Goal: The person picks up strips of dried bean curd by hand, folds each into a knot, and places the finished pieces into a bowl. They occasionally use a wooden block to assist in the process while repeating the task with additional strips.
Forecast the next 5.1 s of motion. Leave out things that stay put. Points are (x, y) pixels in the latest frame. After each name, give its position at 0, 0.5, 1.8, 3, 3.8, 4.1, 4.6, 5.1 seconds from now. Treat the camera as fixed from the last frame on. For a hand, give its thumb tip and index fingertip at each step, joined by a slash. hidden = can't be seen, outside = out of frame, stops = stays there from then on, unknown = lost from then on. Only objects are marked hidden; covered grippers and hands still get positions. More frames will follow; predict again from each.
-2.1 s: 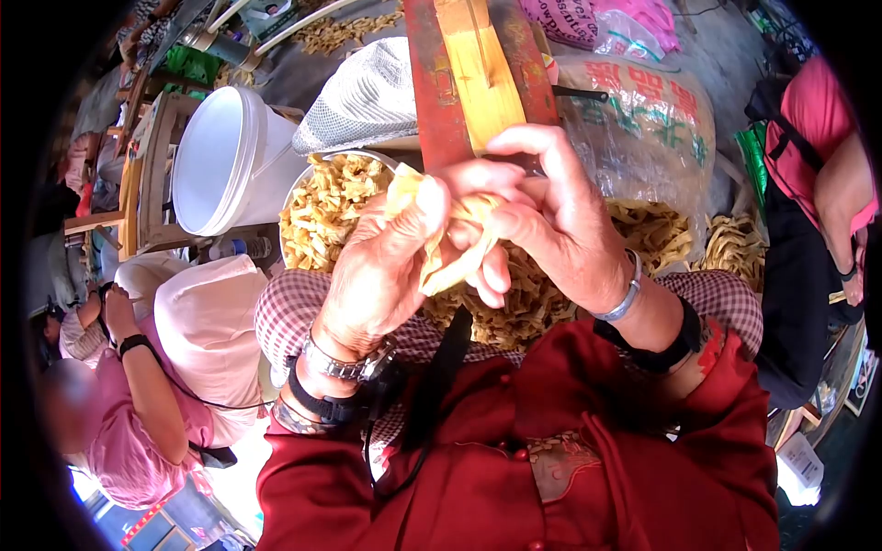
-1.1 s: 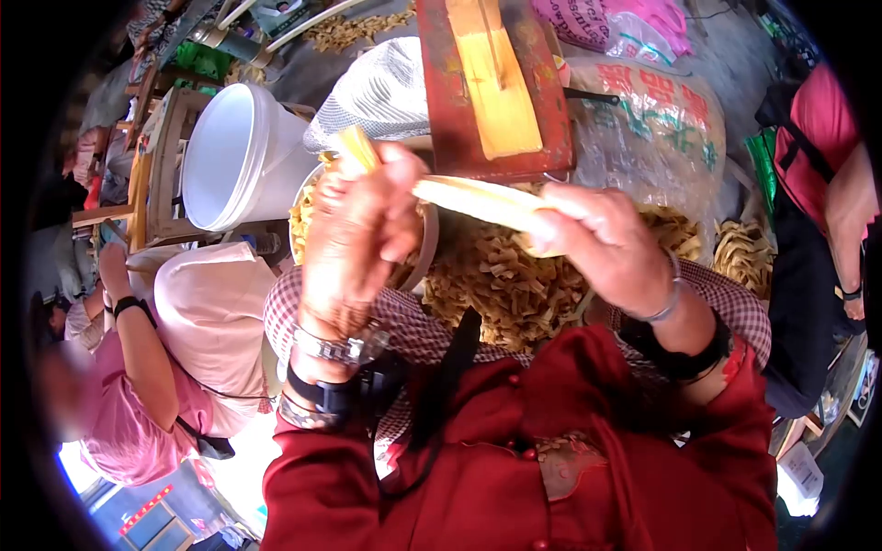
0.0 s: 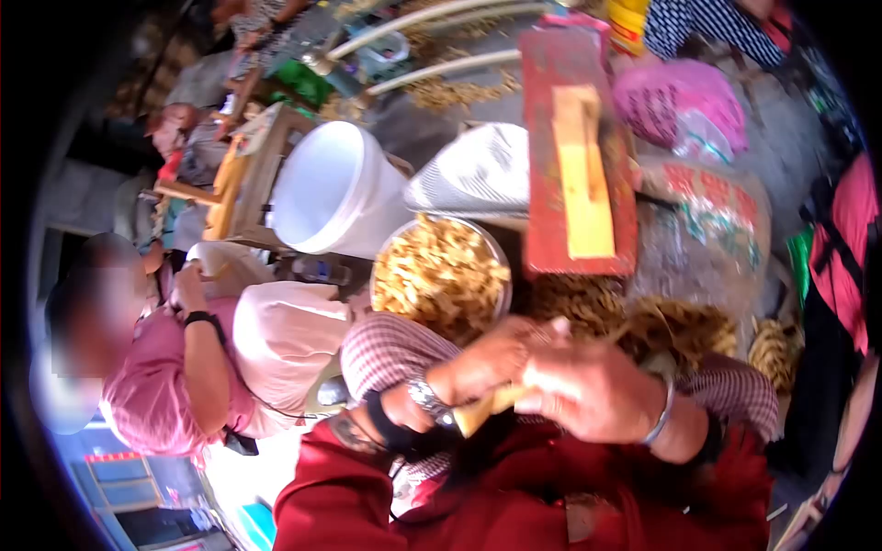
long dried bean curd strip: (493, 402) (539, 401) (548, 430) (567, 308) (597, 179) (622, 196) (621, 340) (585, 342)
left hand: (557, 362)/(557, 356) (549, 362)/(557, 363) (577, 445)/(594, 400) (561, 286)/(563, 286) (561, 158)/(565, 166) (547, 202)/(528, 227) (592, 346)/(590, 347) (606, 339)/(604, 325)
right hand: (519, 408)/(533, 386) (539, 428)/(522, 421) (575, 418)/(569, 398) (583, 322)/(581, 321) (633, 189)/(637, 194) (644, 218)/(639, 232) (521, 429)/(534, 419) (578, 331)/(585, 324)

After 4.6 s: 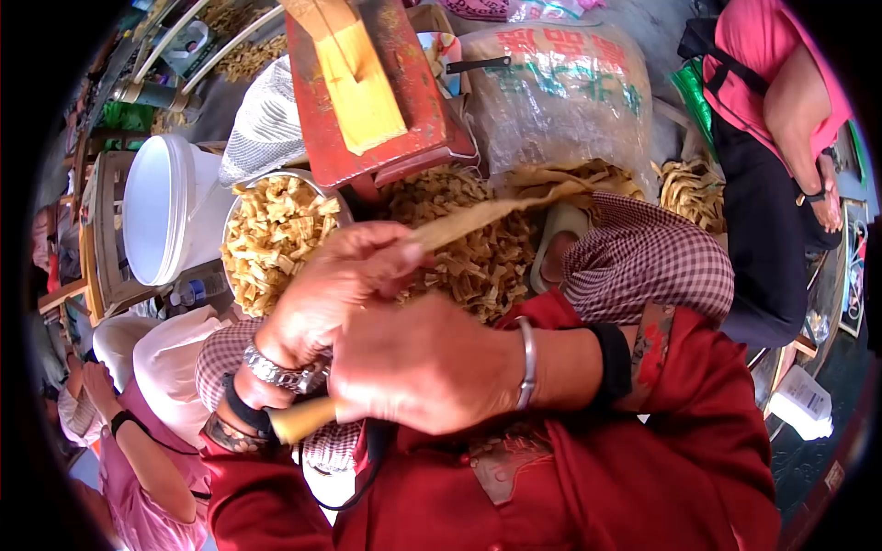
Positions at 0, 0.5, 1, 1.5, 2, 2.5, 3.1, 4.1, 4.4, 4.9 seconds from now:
long dried bean curd strip: (448, 229) (388, 251) (390, 254) (394, 246) (438, 248) (406, 225) (360, 221) (365, 71) (401, 251) (375, 219)
left hand: (418, 250)/(425, 251) (407, 236)/(390, 219) (358, 257)/(375, 176) (433, 265)/(423, 194) (335, 220)/(411, 241) (356, 190)/(403, 214) (415, 222)/(405, 207) (285, 107)/(290, 119) (385, 245)/(388, 269) (384, 248)/(394, 248)
right hand: (346, 397)/(356, 379) (381, 240)/(391, 227) (401, 235)/(407, 219) (417, 216)/(416, 174) (473, 210)/(456, 204) (433, 228)/(434, 223) (410, 229)/(409, 237) (376, 74)/(384, 84) (315, 405)/(336, 389) (376, 195)/(366, 198)

